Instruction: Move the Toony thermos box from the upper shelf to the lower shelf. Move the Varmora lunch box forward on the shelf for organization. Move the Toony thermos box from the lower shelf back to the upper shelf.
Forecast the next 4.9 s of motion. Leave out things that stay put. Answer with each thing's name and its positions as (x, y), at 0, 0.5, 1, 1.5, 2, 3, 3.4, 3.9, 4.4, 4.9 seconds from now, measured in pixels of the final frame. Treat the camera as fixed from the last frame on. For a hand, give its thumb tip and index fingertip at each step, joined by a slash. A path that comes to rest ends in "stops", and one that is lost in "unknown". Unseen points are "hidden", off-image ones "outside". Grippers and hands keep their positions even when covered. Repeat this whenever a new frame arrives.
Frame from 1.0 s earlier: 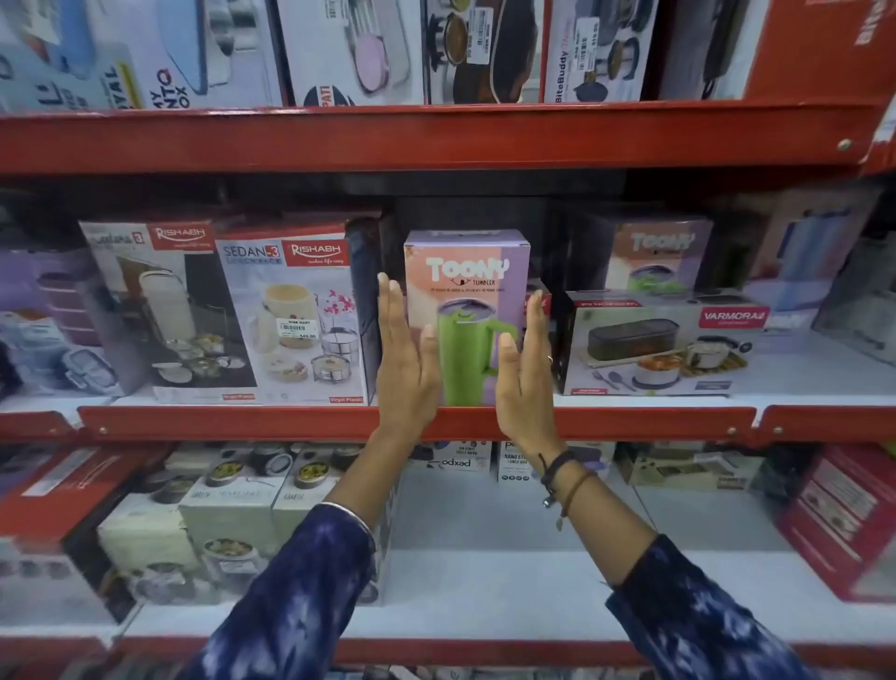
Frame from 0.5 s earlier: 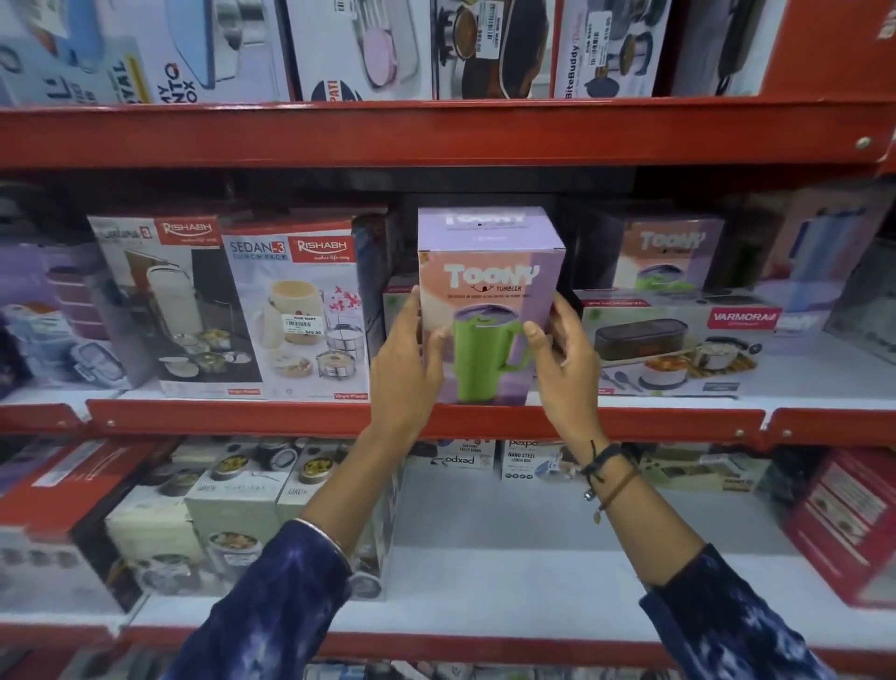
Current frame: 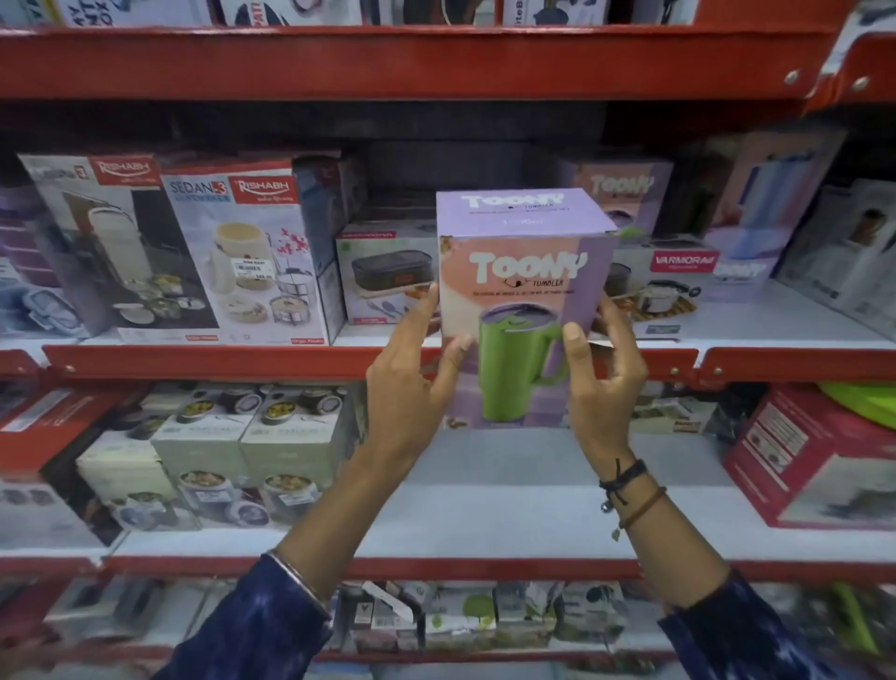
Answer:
purple Toony box with green tumbler picture: (521, 311) (532, 443) (519, 468) stops
white Varmora lunch box carton: (658, 290) (658, 290) (658, 290) (658, 290) (623, 285) (523, 343) (494, 303) (425, 288) (422, 298) (419, 297)
left hand: (463, 333)/(433, 287) (486, 473)/(476, 428) (479, 492)/(475, 456) (509, 393)/(505, 369) (536, 296)/(522, 283) (414, 350)/(404, 322) (387, 322)/(371, 294) (384, 313)/(352, 260) (395, 331)/(370, 297) (483, 471)/(464, 429)
right hand: (570, 324)/(588, 294) (568, 459)/(576, 434) (549, 485)/(555, 461) (611, 398)/(616, 375) (696, 295)/(707, 278) (621, 354)/(635, 323) (586, 317)/(612, 286) (505, 298)/(522, 271) (496, 313)/(521, 282) (565, 450)/(575, 425)

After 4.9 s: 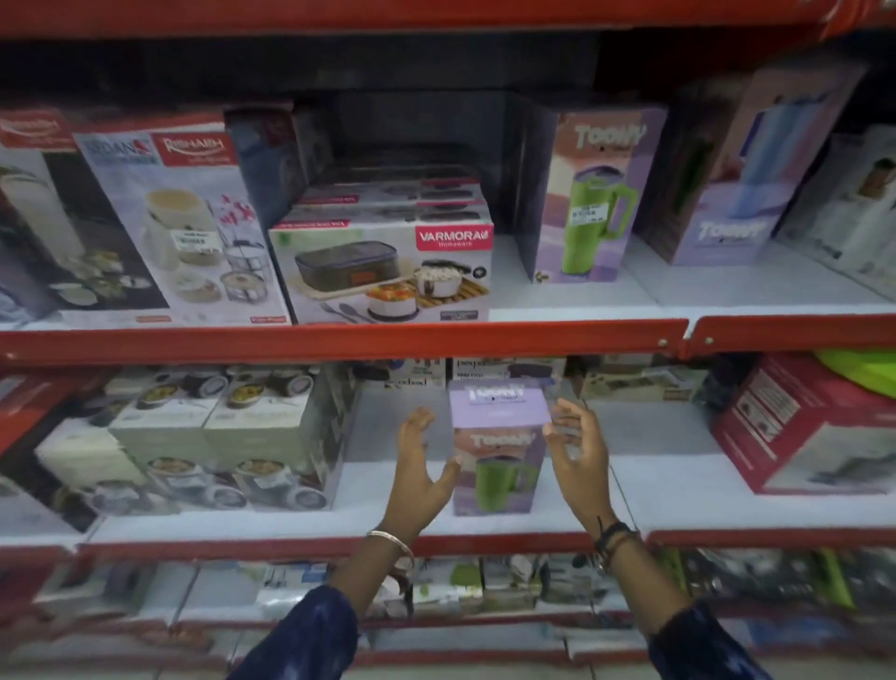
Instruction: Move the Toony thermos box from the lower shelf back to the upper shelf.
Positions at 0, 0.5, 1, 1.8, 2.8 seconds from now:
purple Toony box with green tumbler picture: (498, 449) (503, 453) (508, 432) (642, 270) (622, 220)
left hand: (459, 452)/(438, 409) (471, 480)/(455, 453) (446, 428)/(446, 415) (553, 303)/(535, 261) (556, 281)/(591, 208)
right hand: (545, 428)/(557, 402) (543, 478)/(545, 444) (568, 430)/(572, 401) (658, 321)/(711, 268) (647, 245)/(670, 183)

